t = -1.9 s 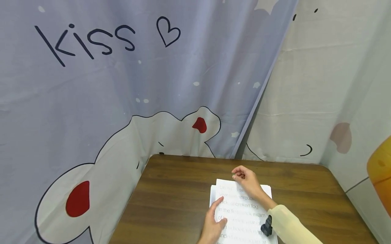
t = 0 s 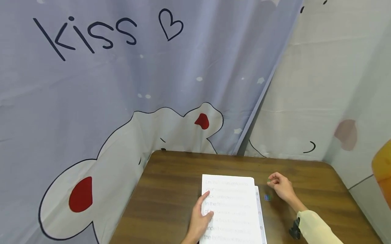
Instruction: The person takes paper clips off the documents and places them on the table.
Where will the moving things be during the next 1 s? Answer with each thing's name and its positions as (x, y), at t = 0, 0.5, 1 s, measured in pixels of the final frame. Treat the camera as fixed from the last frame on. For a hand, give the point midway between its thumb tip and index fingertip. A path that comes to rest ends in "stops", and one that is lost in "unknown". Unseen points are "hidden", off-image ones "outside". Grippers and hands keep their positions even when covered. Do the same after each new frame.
green paper clip: (269, 181) (273, 188) (273, 194)
right hand: (265, 181) (269, 189) (270, 194)

